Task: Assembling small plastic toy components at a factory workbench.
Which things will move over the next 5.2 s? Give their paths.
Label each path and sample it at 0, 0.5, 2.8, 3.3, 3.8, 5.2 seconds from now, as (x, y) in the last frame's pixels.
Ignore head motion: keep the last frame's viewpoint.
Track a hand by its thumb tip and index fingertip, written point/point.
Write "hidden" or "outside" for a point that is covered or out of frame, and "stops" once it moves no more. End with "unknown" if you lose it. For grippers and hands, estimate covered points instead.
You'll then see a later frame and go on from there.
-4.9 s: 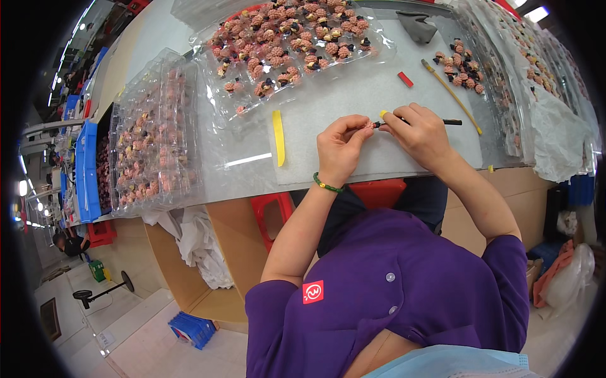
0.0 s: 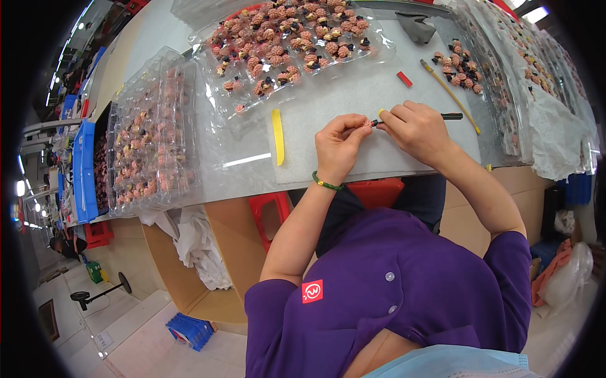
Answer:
black marker pen: (442, 116) (443, 116) (443, 118) (444, 123) (444, 129) (447, 119)

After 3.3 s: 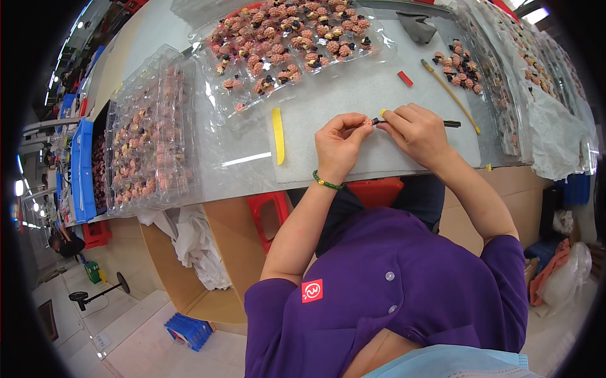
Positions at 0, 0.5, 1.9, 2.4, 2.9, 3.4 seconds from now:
right hand: (386, 127)/(388, 116) (386, 127)/(388, 116) (388, 126)/(390, 113) (387, 126)/(388, 114) (389, 128)/(388, 118) (389, 150)/(387, 139)

